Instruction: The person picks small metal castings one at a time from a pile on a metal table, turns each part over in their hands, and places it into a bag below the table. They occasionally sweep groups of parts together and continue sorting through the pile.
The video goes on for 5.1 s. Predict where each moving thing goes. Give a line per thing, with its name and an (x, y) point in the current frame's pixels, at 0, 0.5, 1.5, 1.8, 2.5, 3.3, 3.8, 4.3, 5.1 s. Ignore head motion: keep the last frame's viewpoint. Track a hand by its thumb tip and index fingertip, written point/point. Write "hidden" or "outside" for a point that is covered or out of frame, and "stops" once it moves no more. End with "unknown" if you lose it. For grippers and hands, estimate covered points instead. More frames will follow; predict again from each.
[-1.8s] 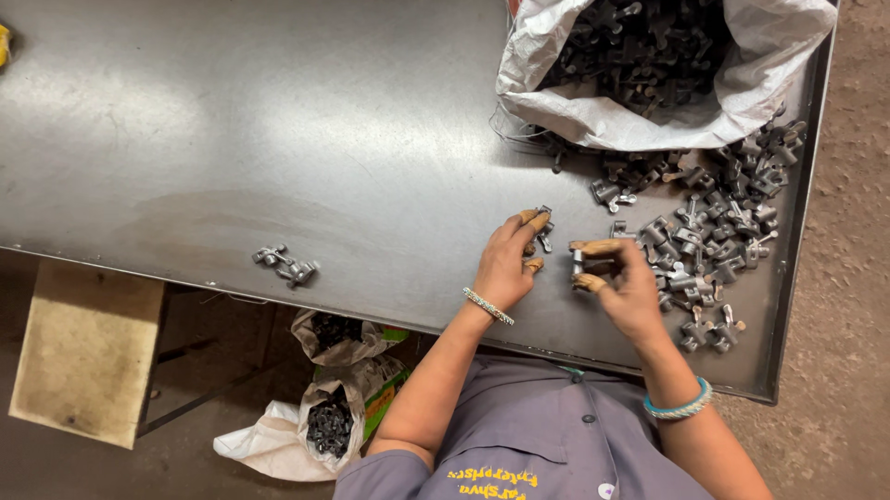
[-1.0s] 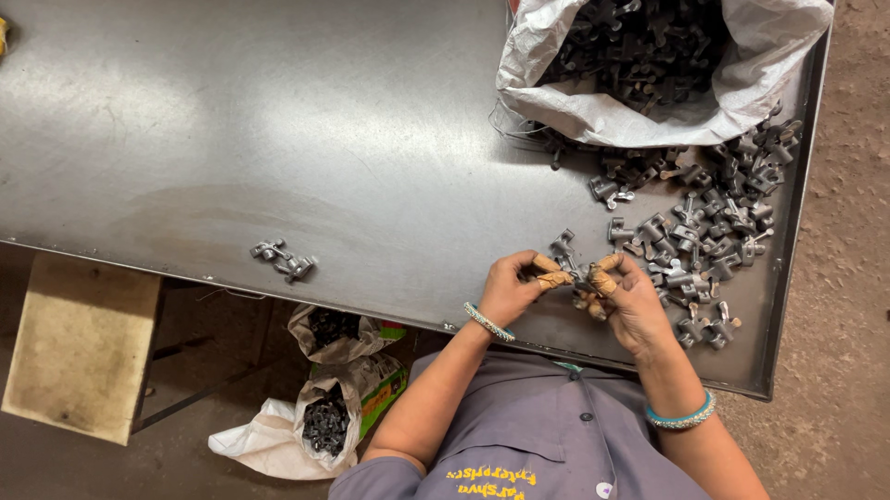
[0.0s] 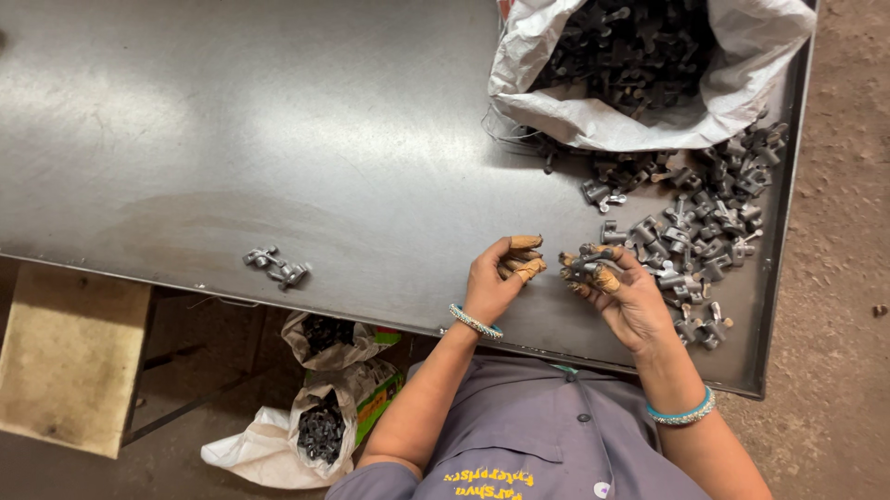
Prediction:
small metal casting: (612, 233) (612, 233) (601, 271) (597, 277) (563, 301) hidden hidden hidden hidden
small metal casting: hidden hidden (606, 217) (580, 259) (585, 260) (600, 269) (585, 302) hidden hidden
small metal casting: hidden hidden hidden (562, 265) (562, 267) (562, 267) (562, 267) (557, 269) (581, 277)
left hand: (536, 266)/(536, 242) (542, 265)/(541, 243) (587, 224)/(601, 198) (556, 283)/(571, 242) (551, 283)/(546, 275) (528, 265)/(524, 234) (527, 275)/(518, 250) (525, 275)/(520, 249) (548, 285)/(543, 263)
right hand: (599, 271)/(598, 253) (598, 282)/(592, 264) (628, 282)/(644, 266) (623, 288)/(635, 270) (587, 304)/(594, 291) (620, 277)/(616, 258) (592, 301)/(596, 286) (571, 288)/(580, 265) (581, 286)/(586, 267)

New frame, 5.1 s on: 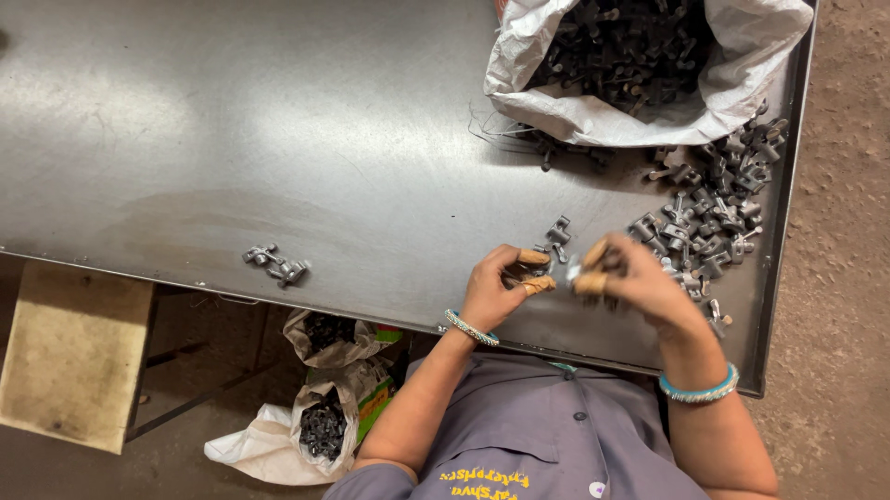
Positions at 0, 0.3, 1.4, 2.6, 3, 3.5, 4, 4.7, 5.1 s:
small metal casting: (559, 232) (561, 233) (588, 292) hidden hidden hidden hidden hidden hidden
small metal casting: (537, 265) (537, 265) (558, 263) (579, 276) (561, 286) hidden hidden hidden hidden
small metal casting: hidden hidden hidden hidden (620, 287) (563, 288) (573, 289) hidden hidden
small metal casting: hidden hidden hidden hidden hidden hidden hidden (625, 298) (572, 288)
left hand: (547, 283)/(542, 261) (534, 278)/(524, 245) (541, 281)/(545, 242) (549, 280)/(549, 268) (569, 287)/(548, 280) (542, 228)/(541, 210) (552, 286)/(553, 265) (560, 195)/(559, 162) (527, 254)/(527, 234)
right hand: (581, 284)/(585, 264) (575, 252)/(578, 199) (593, 295)/(589, 271) (604, 273)/(590, 268) (614, 307)/(630, 294) (571, 310)/(590, 282) (590, 296)/(600, 282) (613, 310)/(634, 284) (580, 315)/(588, 287)

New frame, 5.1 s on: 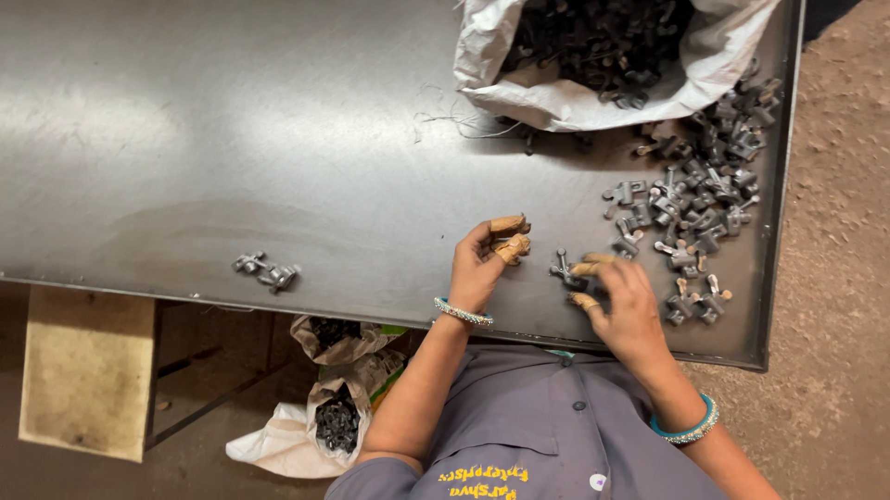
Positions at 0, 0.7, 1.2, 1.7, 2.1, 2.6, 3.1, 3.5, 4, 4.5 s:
small metal casting: (627, 242) (627, 242) (622, 247) (587, 262) (587, 264) hidden hidden hidden hidden hidden
small metal casting: (637, 217) (637, 217) (637, 217) (637, 217) (637, 217) (622, 222) (613, 262) (575, 271) hidden hidden
small metal casting: (623, 193) (623, 193) (623, 193) (623, 193) (623, 193) (621, 195) (569, 254) (567, 259) (564, 268) (574, 258)
left hand: (520, 241)/(519, 221) (566, 267)/(562, 254) (538, 151)/(528, 117) (548, 264)/(550, 230) (574, 264)/(574, 249) (605, 197)/(634, 170) (572, 266)/(590, 236) (554, 280)/(553, 267) (529, 167)/(527, 137) (543, 253)/(547, 229)
right hand: (578, 299)/(584, 270) (603, 276)/(597, 267) (603, 264)/(642, 243) (607, 266)/(609, 253) (603, 266)/(602, 252) (637, 235)/(622, 223) (644, 275)/(655, 259) (602, 277)/(602, 263) (570, 283)/(572, 245) (592, 271)/(596, 247)

